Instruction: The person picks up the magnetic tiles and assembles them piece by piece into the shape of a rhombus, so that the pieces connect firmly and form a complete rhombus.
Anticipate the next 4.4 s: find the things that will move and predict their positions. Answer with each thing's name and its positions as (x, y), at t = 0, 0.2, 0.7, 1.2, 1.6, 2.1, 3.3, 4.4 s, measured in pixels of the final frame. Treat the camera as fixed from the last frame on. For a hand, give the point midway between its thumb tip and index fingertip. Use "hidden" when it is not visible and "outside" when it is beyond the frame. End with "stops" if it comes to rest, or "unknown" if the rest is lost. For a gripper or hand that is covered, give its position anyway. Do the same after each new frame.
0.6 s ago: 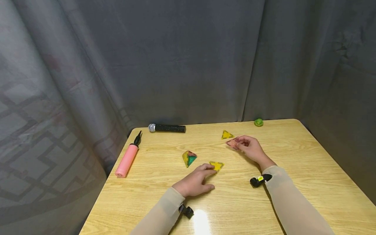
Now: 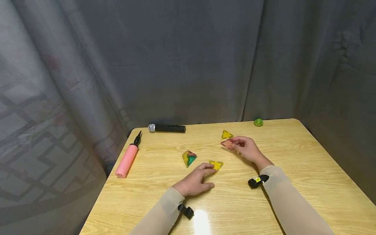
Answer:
red triangular magnetic tile: (227, 144) (225, 145) (224, 146) (219, 151) (216, 155) (216, 158) stops
right hand: (234, 144) (233, 145) (231, 147) (225, 150) (223, 155) (221, 158) (223, 157) (233, 136)

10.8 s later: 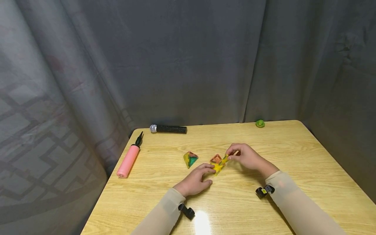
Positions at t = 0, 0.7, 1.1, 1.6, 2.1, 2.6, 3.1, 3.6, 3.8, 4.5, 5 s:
red triangular magnetic tile: (217, 159) (217, 159) (217, 159) (217, 159) (217, 159) (216, 161) (217, 163) (218, 162) (219, 162) (227, 161) (231, 162)
yellow triangular magnetic tile: (217, 168) (217, 168) (217, 168) (217, 168) (217, 168) (216, 168) (217, 169) (218, 169) (218, 169) (226, 168) (230, 169)
yellow triangular magnetic tile: (224, 161) (221, 165) (220, 167) (219, 167) (219, 167) (220, 168) (221, 168) (221, 167) (222, 167) (230, 166) (235, 167)
right hand: (229, 158) (225, 161) (223, 163) (223, 164) (223, 164) (223, 165) (221, 167) (221, 167) (222, 166) (232, 166) (236, 167)

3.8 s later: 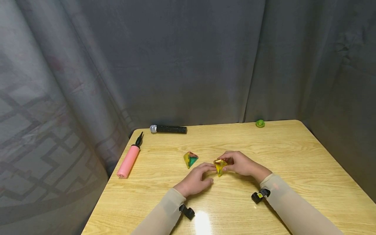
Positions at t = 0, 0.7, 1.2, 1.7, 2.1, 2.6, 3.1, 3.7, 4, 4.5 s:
red triangular magnetic tile: (219, 162) (227, 161) (231, 161) (233, 162) (233, 162) (233, 162) (233, 163) (229, 165) (228, 168) (226, 170)
yellow triangular magnetic tile: (219, 168) (226, 168) (230, 169) (231, 169) (231, 169) (231, 170) (231, 170) (229, 173) (227, 175) (226, 177)
yellow triangular magnetic tile: (222, 166) (230, 166) (235, 167) (236, 168) (236, 168) (236, 168) (236, 168) (233, 171) (231, 173) (229, 176)
green, yellow and red magnetic tile pyramid: (190, 159) (190, 159) (190, 159) (190, 158) (190, 161) (190, 164) (193, 167) (200, 171) (203, 174) (208, 176)
left hand: (217, 176) (202, 163) (192, 157) (190, 160) (191, 162) (193, 166) (194, 168) (200, 172) (203, 174) (208, 177)
right hand: (222, 166) (232, 166) (236, 167) (239, 167) (239, 168) (239, 168) (240, 169) (238, 172) (236, 174) (234, 176)

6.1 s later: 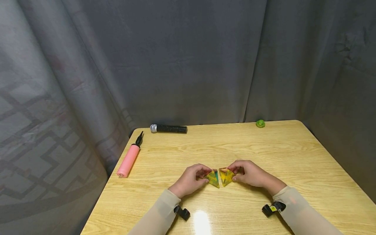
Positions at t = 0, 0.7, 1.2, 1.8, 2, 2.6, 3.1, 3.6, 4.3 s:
red triangular magnetic tile: (224, 170) (224, 170) (223, 169) (223, 169) (223, 170) (223, 169) (226, 164) (228, 160) (228, 159)
yellow triangular magnetic tile: (224, 178) (225, 178) (224, 179) (223, 178) (223, 178) (224, 177) (226, 172) (228, 168) (228, 167)
yellow triangular magnetic tile: (228, 176) (227, 177) (226, 177) (225, 176) (225, 176) (225, 175) (227, 170) (229, 166) (229, 165)
green, yellow and red magnetic tile pyramid: (214, 178) (215, 177) (215, 177) (215, 177) (215, 177) (216, 175) (219, 170) (221, 167) (221, 166)
left hand: (213, 178) (214, 179) (214, 178) (213, 178) (213, 178) (214, 177) (216, 172) (218, 168) (218, 168)
right hand: (233, 176) (233, 177) (234, 176) (233, 175) (233, 175) (233, 173) (235, 168) (238, 163) (238, 162)

